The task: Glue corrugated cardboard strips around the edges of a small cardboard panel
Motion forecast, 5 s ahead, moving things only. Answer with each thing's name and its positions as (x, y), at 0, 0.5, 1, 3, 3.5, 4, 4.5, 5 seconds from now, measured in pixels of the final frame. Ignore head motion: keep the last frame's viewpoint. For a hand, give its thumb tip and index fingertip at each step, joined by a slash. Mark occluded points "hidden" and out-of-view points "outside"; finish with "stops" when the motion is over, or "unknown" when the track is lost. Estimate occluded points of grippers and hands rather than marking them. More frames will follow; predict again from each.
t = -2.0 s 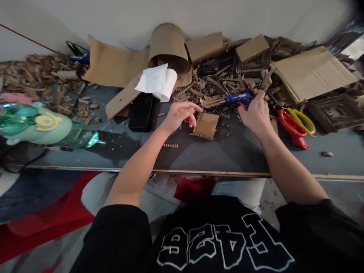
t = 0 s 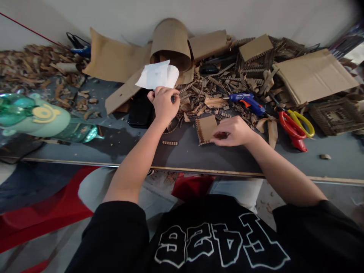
corrugated cardboard strip: hidden hidden hidden (237, 45) (209, 62) (207, 65) (195, 82) (222, 60)
thin cardboard strip: hidden hidden hidden (232, 28) (203, 68) (198, 63) (173, 80) (163, 90)
left hand: (176, 96)/(179, 96) (180, 99)/(180, 97) (180, 97)/(179, 95) (185, 97)/(183, 98) (190, 99)/(195, 87) (181, 90)/(187, 100) (183, 90)/(185, 99) (177, 83)/(188, 90)
right hand: (210, 139)/(215, 138) (221, 85)/(218, 86) (211, 89)/(215, 83) (236, 27)/(235, 25) (207, 63)/(209, 62) (199, 60)/(208, 64) (187, 81)/(194, 79) (212, 64)/(211, 70)

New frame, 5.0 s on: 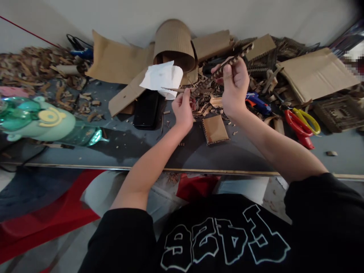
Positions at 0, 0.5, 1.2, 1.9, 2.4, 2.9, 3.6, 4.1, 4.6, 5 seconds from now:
small square cardboard panel with corrugated edging: (215, 130) (215, 130) (215, 130) (232, 111) (226, 121) (222, 124) (288, 97) (237, 113) (226, 132) (223, 137)
corrugated cardboard strip: (233, 59) (275, 52) hidden hidden hidden hidden (294, 61) (261, 87) (235, 105) (221, 114)
thin cardboard strip: (172, 90) hidden hidden hidden (185, 102) (185, 102) hidden hidden hidden hidden
right hand: (223, 63)/(221, 69) (284, 31)/(281, 38) (223, 114)/(218, 113) (240, 100)/(240, 105) (236, 107)/(231, 111) (231, 110)/(227, 115) (260, 77)/(255, 96) (246, 98)/(244, 102) (223, 118)/(226, 119) (228, 116)/(223, 114)

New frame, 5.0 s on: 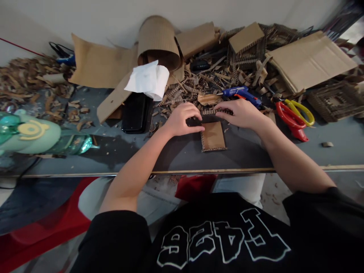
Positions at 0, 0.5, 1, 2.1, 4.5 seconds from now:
corrugated cardboard strip: (209, 112) (206, 116) (204, 119) (207, 114) (212, 95)
scissors with red and yellow handles: (284, 105) (284, 105) (284, 105) (284, 105) (236, 131)
left hand: (206, 128)/(200, 121) (204, 128)/(196, 120) (205, 129)/(199, 114) (206, 123)/(205, 112) (203, 106)/(198, 114)
right hand: (217, 113)/(213, 112) (215, 115)/(214, 115) (213, 117)/(209, 117) (218, 112)/(214, 112) (237, 138)/(240, 147)

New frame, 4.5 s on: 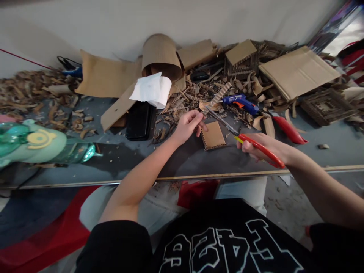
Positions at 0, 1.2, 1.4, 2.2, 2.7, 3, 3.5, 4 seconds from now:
corrugated cardboard strip: (213, 103) (196, 115) (190, 110) (198, 120) (200, 114) (202, 115) (199, 112) (205, 115)
scissors with red and yellow handles: (238, 136) (223, 123) (239, 114) (248, 118) (249, 106) (256, 106) (233, 128) hidden
left hand: (206, 113)/(200, 121) (196, 107)/(198, 113) (193, 107)/(190, 106) (204, 120)/(201, 119) (202, 112)/(199, 114) (204, 113)/(199, 116) (204, 104)/(201, 114) (206, 108)/(203, 114)
right hand: (240, 143)/(242, 151) (216, 131)/(233, 136) (230, 125)/(234, 127) (241, 127)/(233, 125) (247, 117)/(233, 117) (251, 117)/(234, 116) (236, 137)/(237, 142) unknown

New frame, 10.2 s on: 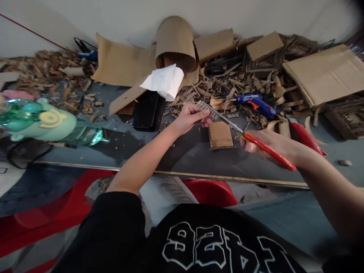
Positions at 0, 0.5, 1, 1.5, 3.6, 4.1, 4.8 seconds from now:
corrugated cardboard strip: (207, 111) (210, 114) (211, 116) (213, 119) (217, 120) (217, 120) (219, 123)
scissors with red and yellow handles: (242, 133) (244, 136) (244, 139) hidden (245, 141) stops
left hand: (212, 111)/(209, 121) (215, 115)/(212, 124) (215, 118)/(215, 125) (217, 122)/(215, 130) (217, 115)/(211, 127) (217, 115)/(210, 126) (220, 121)/(212, 130)

